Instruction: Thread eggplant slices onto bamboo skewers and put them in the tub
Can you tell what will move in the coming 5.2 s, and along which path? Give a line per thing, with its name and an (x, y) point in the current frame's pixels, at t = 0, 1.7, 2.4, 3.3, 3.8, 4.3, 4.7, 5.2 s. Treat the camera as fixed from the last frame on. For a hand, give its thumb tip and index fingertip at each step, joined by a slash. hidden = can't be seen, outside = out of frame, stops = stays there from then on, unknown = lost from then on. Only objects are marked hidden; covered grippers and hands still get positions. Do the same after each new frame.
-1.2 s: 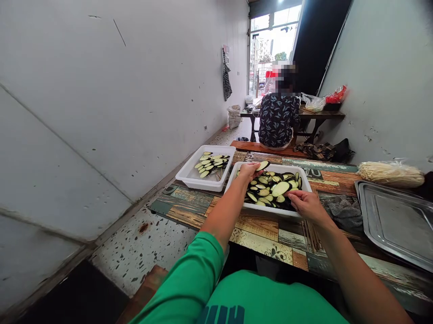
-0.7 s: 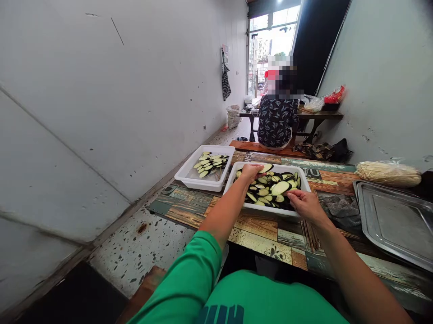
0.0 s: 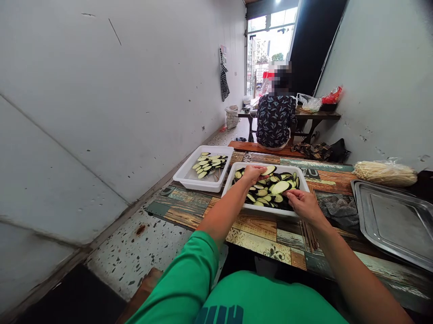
bamboo skewer with eggplant: (279, 187) (291, 181) (279, 188) (279, 188) (279, 188) (287, 183) (294, 178) (273, 177)
eggplant slice: (269, 169) (289, 172) (273, 180) (273, 180) (275, 180) (284, 173) (292, 168) (270, 169)
eggplant slice: hidden hidden (260, 168) (264, 169) (269, 172) (280, 166) (290, 159) (265, 164)
left hand: (270, 168)/(266, 169) (276, 191)/(272, 186) (260, 165)/(262, 163) (266, 166)/(263, 166) (271, 170)/(269, 169) (269, 173)/(267, 175) (286, 177)/(289, 179) (275, 170)/(275, 169)
right hand: (285, 194)/(282, 197) (292, 188)/(289, 189) (285, 194)/(281, 197) stops

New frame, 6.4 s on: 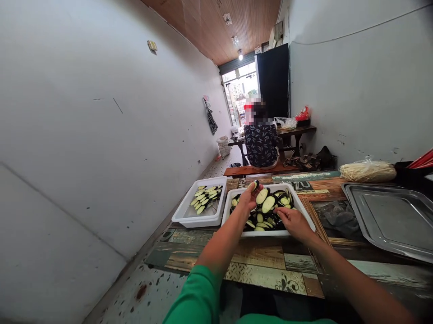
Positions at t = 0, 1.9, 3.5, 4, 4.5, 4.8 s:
bamboo skewer with eggplant: (268, 204) hidden hidden hidden (275, 198) (273, 200)
eggplant slice: (262, 196) hidden hidden hidden (269, 190) (266, 191)
eggplant slice: (254, 186) hidden hidden hidden (262, 183) (259, 185)
left hand: (254, 183)/(257, 184) (276, 202)/(277, 200) (255, 190)/(255, 195) (262, 201)/(262, 200) (260, 198)/(261, 198) (256, 190)/(254, 191)

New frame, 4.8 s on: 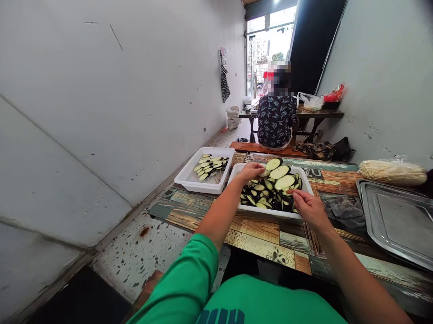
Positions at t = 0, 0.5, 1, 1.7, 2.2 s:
eggplant slice: (279, 172) (270, 177) stops
eggplant slice: (273, 164) (263, 171) stops
small eggplant slice: (262, 169) (254, 158) (255, 159) (259, 161) (261, 162)
left hand: (266, 168)/(263, 169) (252, 159)/(251, 158) (254, 158)/(252, 158) (258, 161)/(256, 161) (262, 162)/(258, 163)

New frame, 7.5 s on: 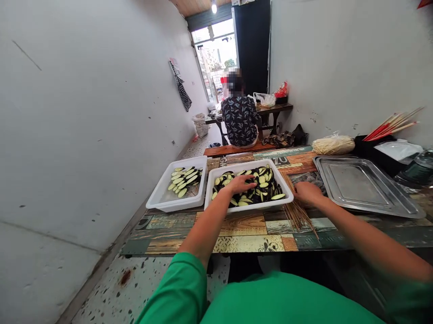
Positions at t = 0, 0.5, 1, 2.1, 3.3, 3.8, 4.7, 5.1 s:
bamboo skewer: hidden hidden (305, 185) (263, 182) (263, 182) stops
left hand: (256, 185)/(255, 177) (252, 184)/(254, 174) (256, 178)/(257, 174) (246, 168)/(247, 167) (248, 169)/(247, 167) stops
right hand: (293, 192)/(296, 195) (297, 194)/(298, 195) (297, 175)/(297, 177) (276, 194)/(270, 193) (272, 194)/(268, 193) (268, 190)/(263, 189) (267, 193)/(263, 192) (264, 190)/(260, 190)

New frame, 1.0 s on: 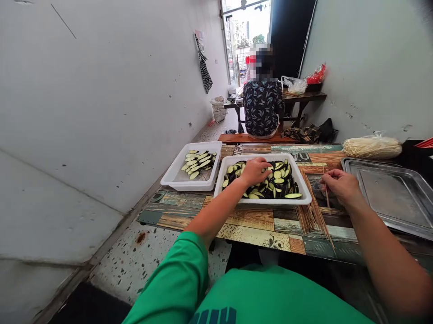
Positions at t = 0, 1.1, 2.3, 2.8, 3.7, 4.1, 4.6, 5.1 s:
bamboo skewer: (326, 189) (279, 178) (279, 178) (277, 174) (277, 175) (277, 174) (279, 172) (285, 154)
eggplant slice: (268, 168) (265, 160) (267, 160) (270, 161) (269, 159) (270, 161) (278, 165) (284, 150)
left hand: (272, 172)/(273, 169) (262, 160)/(263, 160) (263, 161)/(263, 159) (266, 162)/(266, 160) (265, 160)/(264, 157) (267, 161)/(265, 159) (272, 165)/(272, 164) (259, 161)/(260, 164)
right hand: (320, 176)/(319, 179) (292, 194)/(285, 191) (288, 192)/(282, 190) (284, 187)/(278, 185) (282, 191)/(277, 188) (280, 187)/(274, 186) (277, 179)/(274, 180) (290, 171)/(287, 171)

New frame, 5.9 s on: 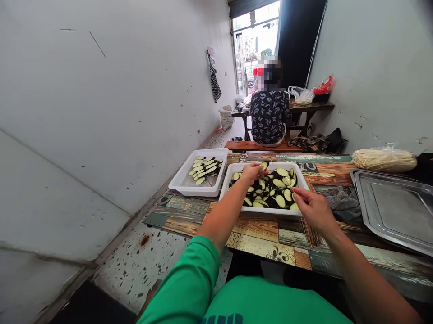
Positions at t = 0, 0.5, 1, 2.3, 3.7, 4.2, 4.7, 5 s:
right hand: (293, 194)/(289, 190) (297, 206)/(291, 202) (299, 208)/(293, 203) (299, 210)/(293, 204) (295, 206)/(290, 202) (292, 204)/(287, 199) (289, 206)/(284, 199) (288, 207)/(283, 201)

